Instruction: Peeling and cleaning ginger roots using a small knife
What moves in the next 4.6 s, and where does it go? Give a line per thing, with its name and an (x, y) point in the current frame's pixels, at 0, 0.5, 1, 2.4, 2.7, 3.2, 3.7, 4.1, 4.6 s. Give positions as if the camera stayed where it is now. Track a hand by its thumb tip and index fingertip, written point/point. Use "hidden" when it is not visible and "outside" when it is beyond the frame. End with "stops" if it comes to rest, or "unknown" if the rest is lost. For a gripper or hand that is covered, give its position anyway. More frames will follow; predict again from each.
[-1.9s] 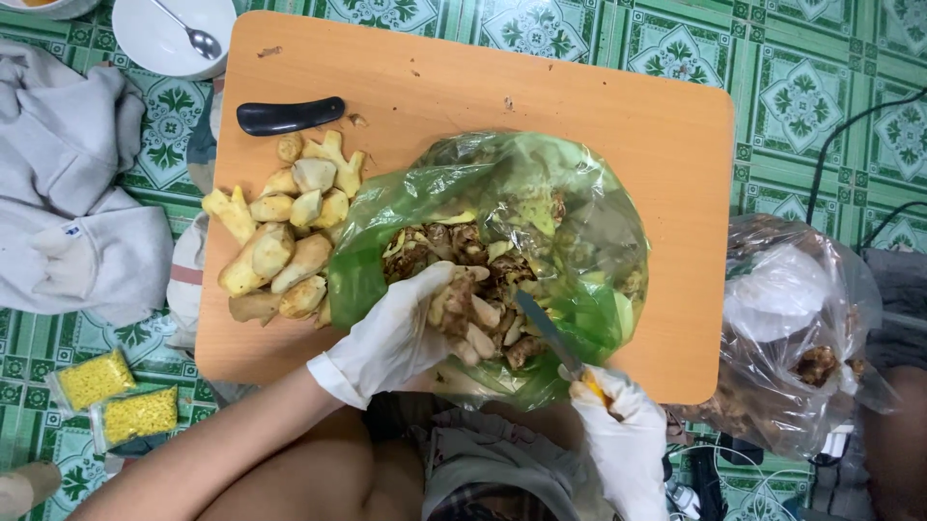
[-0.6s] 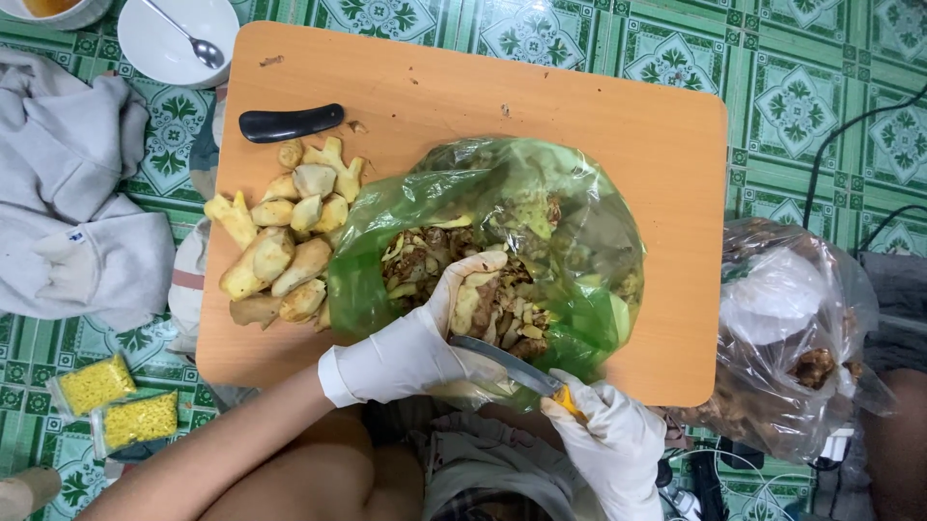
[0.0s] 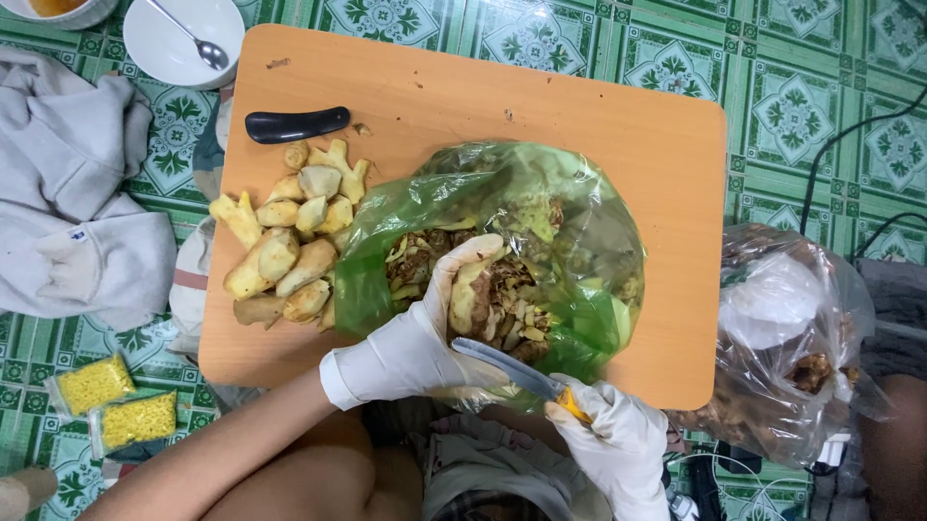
small knife with yellow handle: (526, 376) (501, 364) (501, 360) (498, 372) (495, 379) (496, 366) (492, 368) (486, 375) (489, 383)
partly peeled ginger piece: (469, 298) (483, 308) (480, 314) (485, 320) (480, 324) (474, 310) (483, 318) (479, 325) (485, 329)
left hand: (503, 388)/(484, 246) (510, 393)/(510, 264) (503, 383)/(499, 308) (501, 402)/(520, 302) (505, 408)/(515, 309) (510, 372)/(501, 292) (505, 401)/(518, 298) (500, 403)/(518, 309) (498, 417)/(520, 308)
right hand: (553, 410)/(561, 385) (532, 394)/(542, 367) (530, 389)/(542, 366) (534, 399)/(543, 369) (525, 411)/(536, 381) (518, 402)/(527, 379) (526, 401)/(533, 369) (518, 401)/(528, 367) (519, 410)/(528, 372)

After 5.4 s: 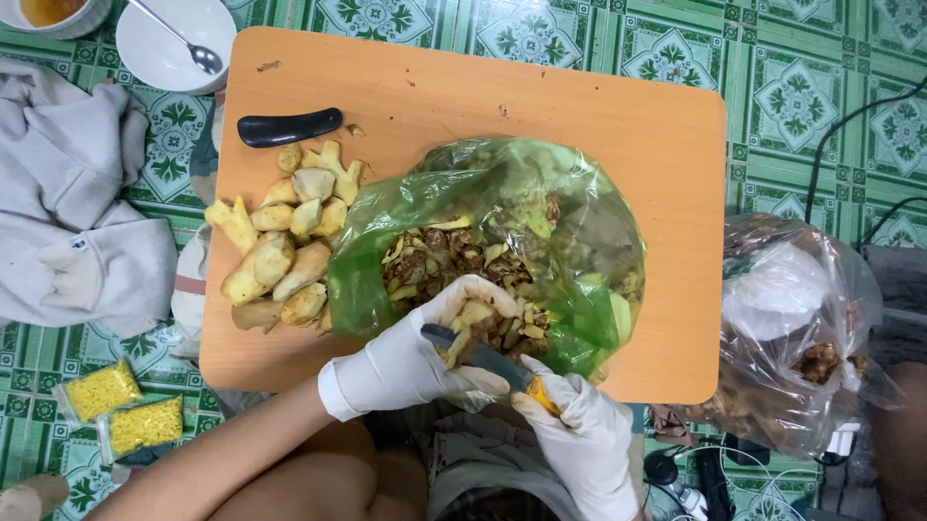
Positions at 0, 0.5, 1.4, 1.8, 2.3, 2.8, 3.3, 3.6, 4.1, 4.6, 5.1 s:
small knife with yellow handle: (495, 363) (494, 371) (516, 351) (515, 347) (543, 324) (529, 359) (505, 374) (510, 380) (517, 383) (524, 367) (523, 365)
partly peeled ginger piece: (472, 326) (471, 346) (474, 319) (475, 325) (469, 311) (454, 309) (466, 314) (476, 322) (482, 325) (476, 315) (472, 318)
left hand: (499, 398)/(506, 312) (494, 400)/(515, 353) (508, 377)/(511, 314) (510, 366)/(497, 322) (507, 368)/(487, 285) (477, 374)/(479, 256) (479, 398)/(495, 291) (494, 404)/(509, 292) (503, 405)/(515, 300) (511, 390)/(507, 292) (511, 386)/(507, 308)
right hand: (518, 393)/(532, 369) (526, 397)/(539, 362) (544, 383)/(549, 350) (542, 380)/(547, 351) (560, 364)/(567, 339) (554, 389)/(554, 386) (534, 399)/(542, 382) (541, 405)/(557, 386) (548, 408)/(562, 390) (550, 401)/(560, 382) (550, 395)/(560, 375)

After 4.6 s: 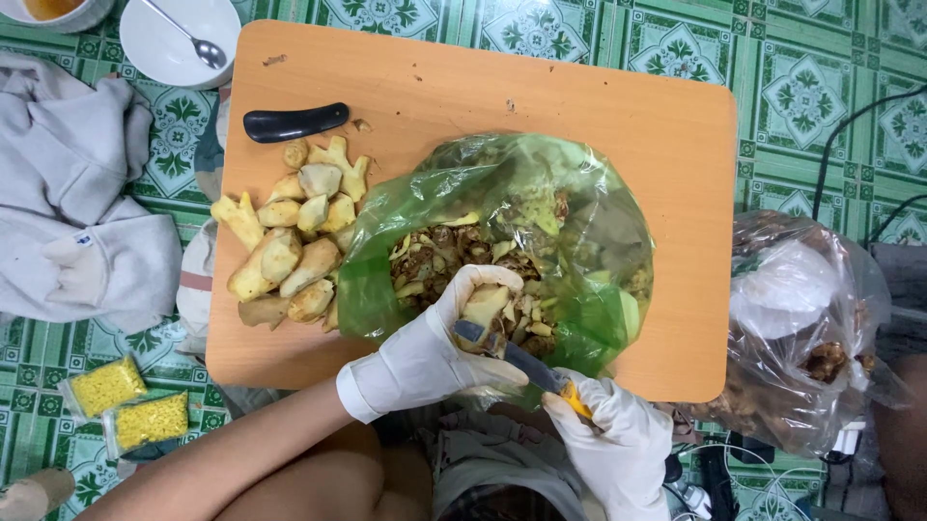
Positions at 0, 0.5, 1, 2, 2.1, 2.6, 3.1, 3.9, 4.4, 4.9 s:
small knife with yellow handle: (529, 365) (528, 363) (528, 343) (569, 342) (556, 340) (534, 373) (531, 375) (526, 380) (510, 370) (505, 378)
partly peeled ginger piece: (482, 313) (478, 316) (468, 316) (472, 307) (467, 295) (479, 310) (482, 311) (482, 321) (496, 333) (488, 327)
left hand: (517, 389)/(514, 289) (517, 384)/(514, 305) (518, 361)/(510, 302) (493, 356)/(506, 283) (479, 317)/(503, 271) (499, 394)/(512, 265) (501, 391)/(518, 267) (497, 396)/(519, 293) (517, 410)/(533, 305) (516, 404)/(517, 298)
right hand: (555, 399)/(565, 380) (555, 394)/(565, 374) (544, 379)/(564, 363) (584, 383)/(585, 364) (585, 385)/(585, 366) (561, 401)/(566, 382) (561, 402)/(567, 387) (552, 400)/(563, 392) (542, 394)/(548, 382) (534, 396)/(547, 390)

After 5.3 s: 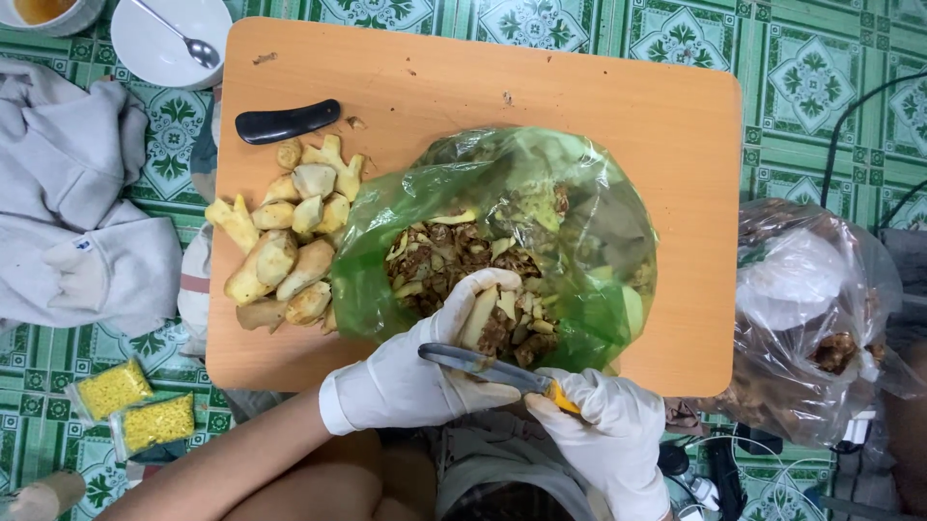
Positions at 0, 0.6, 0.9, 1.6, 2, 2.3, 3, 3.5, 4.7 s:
small knife with yellow handle: (503, 372) (512, 380) (507, 376) (508, 396) (477, 388) (504, 391) (503, 355) (499, 346) (533, 338)
partly peeled ginger piece: (482, 321) (480, 325) (478, 322) (470, 341) (485, 351) (473, 342) (485, 339) (478, 345) (456, 311)
left hand: (516, 402)/(509, 279) (507, 409)/(510, 292) (501, 399)/(500, 286) (482, 395)/(493, 317) (480, 402)/(505, 333) (462, 400)/(492, 314) (499, 385)/(511, 316) (502, 395)/(520, 312) (489, 367)/(490, 299)
right hand: (534, 390)/(549, 382) (546, 397)/(564, 391) (541, 391)/(559, 381) (542, 409)/(559, 402) (516, 401)/(527, 384) (541, 399)/(552, 392) (537, 372)/(546, 364) (534, 362)/(547, 355) (560, 371)/(564, 363)

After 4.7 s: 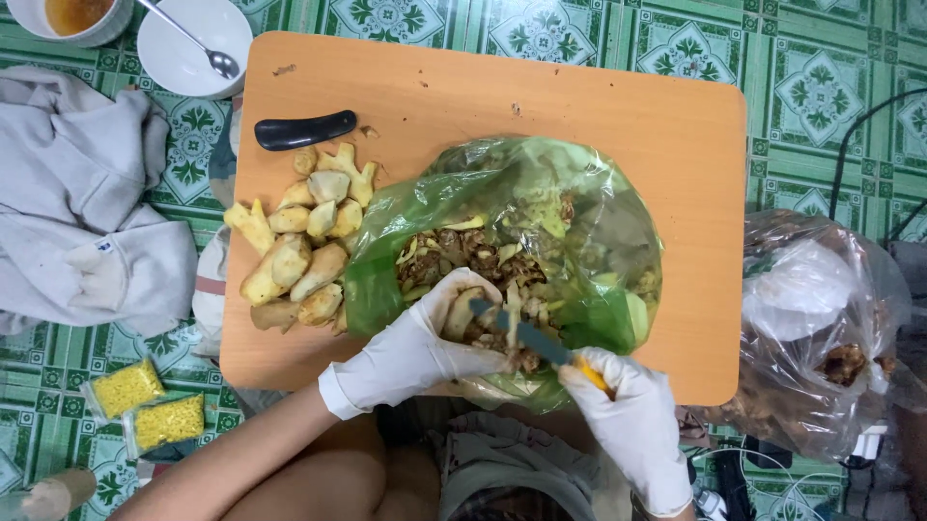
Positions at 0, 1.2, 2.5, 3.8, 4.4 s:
small knife with yellow handle: (540, 343) (505, 340) (506, 356) (526, 329) (553, 326)
left hand: (496, 370)/(497, 303) (486, 363)/(494, 313) (490, 354)/(476, 342) (498, 351)/(500, 330) (471, 345)/(483, 300)
right hand: (567, 376)/(570, 368) (541, 370)/(588, 384) (536, 393)/(582, 407) (560, 365)/(612, 386) (588, 353)/(564, 398)

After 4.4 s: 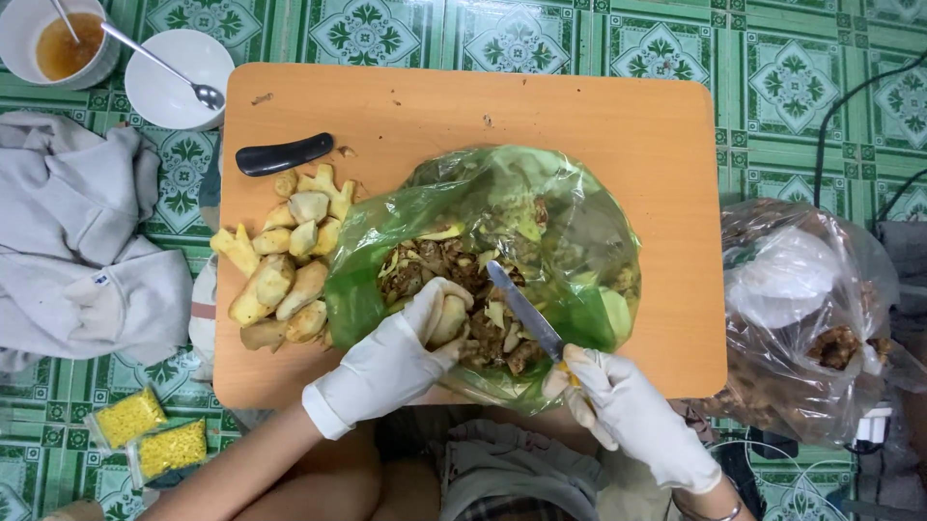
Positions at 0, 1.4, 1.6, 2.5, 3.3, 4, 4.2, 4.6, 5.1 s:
small knife with yellow handle: (539, 329) (535, 340) (524, 350) (504, 378) (506, 370) (511, 352) (512, 351) (520, 342) (525, 380)
left hand: (456, 350)/(466, 306) (443, 295)/(462, 283) (468, 389)/(471, 281) (479, 402)/(481, 324) (486, 398)/(484, 311) (495, 367)/(481, 300) (496, 367)/(484, 317) (500, 355)/(487, 302) (490, 398)/(491, 305)
right hand: (574, 353)/(554, 399) (566, 382)/(565, 371) (558, 387)/(561, 373) (545, 388)/(554, 374) (544, 380)/(557, 368) (550, 373)/(560, 367) (552, 374)/(563, 366) (556, 374)/(566, 366) (563, 395)/(574, 392)

